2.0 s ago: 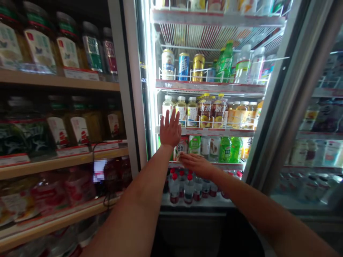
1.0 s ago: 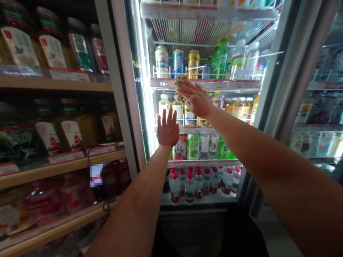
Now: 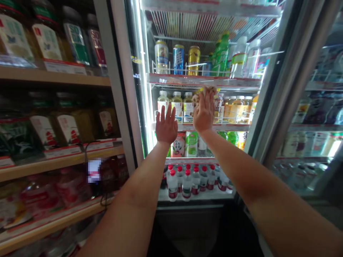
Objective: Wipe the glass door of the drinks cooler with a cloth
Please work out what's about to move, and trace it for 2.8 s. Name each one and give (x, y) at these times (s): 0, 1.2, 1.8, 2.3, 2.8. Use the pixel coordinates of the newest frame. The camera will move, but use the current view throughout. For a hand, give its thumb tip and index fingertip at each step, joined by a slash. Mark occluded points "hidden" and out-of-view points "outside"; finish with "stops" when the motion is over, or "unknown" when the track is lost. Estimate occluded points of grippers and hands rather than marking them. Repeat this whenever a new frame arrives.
beige patterned cloth: (205, 97) (201, 101) (181, 71) (194, 119) (180, 155)
right hand: (198, 107)/(203, 88) (202, 113)/(192, 104) (185, 88)/(174, 76) (194, 128)/(186, 119) (184, 163)/(174, 163)

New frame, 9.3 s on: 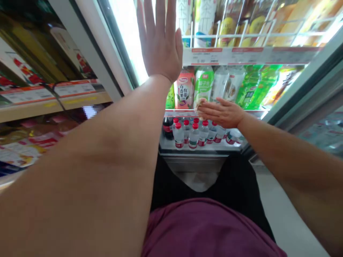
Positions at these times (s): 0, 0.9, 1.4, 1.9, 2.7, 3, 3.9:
beige patterned cloth: (203, 108) (233, 97) (254, 89) (289, 66) hidden hidden outside
left hand: (178, 33)/outside (175, 32)/outside (177, 36)/outside (176, 33)/outside (174, 33)/outside (174, 35)/outside (176, 42)/outside

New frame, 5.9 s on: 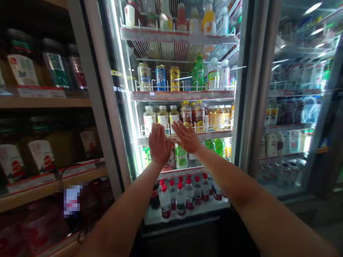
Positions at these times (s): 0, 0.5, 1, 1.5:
beige patterned cloth: (161, 136) (169, 139) (176, 142) (173, 112)
right hand: (175, 138)/(171, 126) (196, 134)/(191, 124) stops

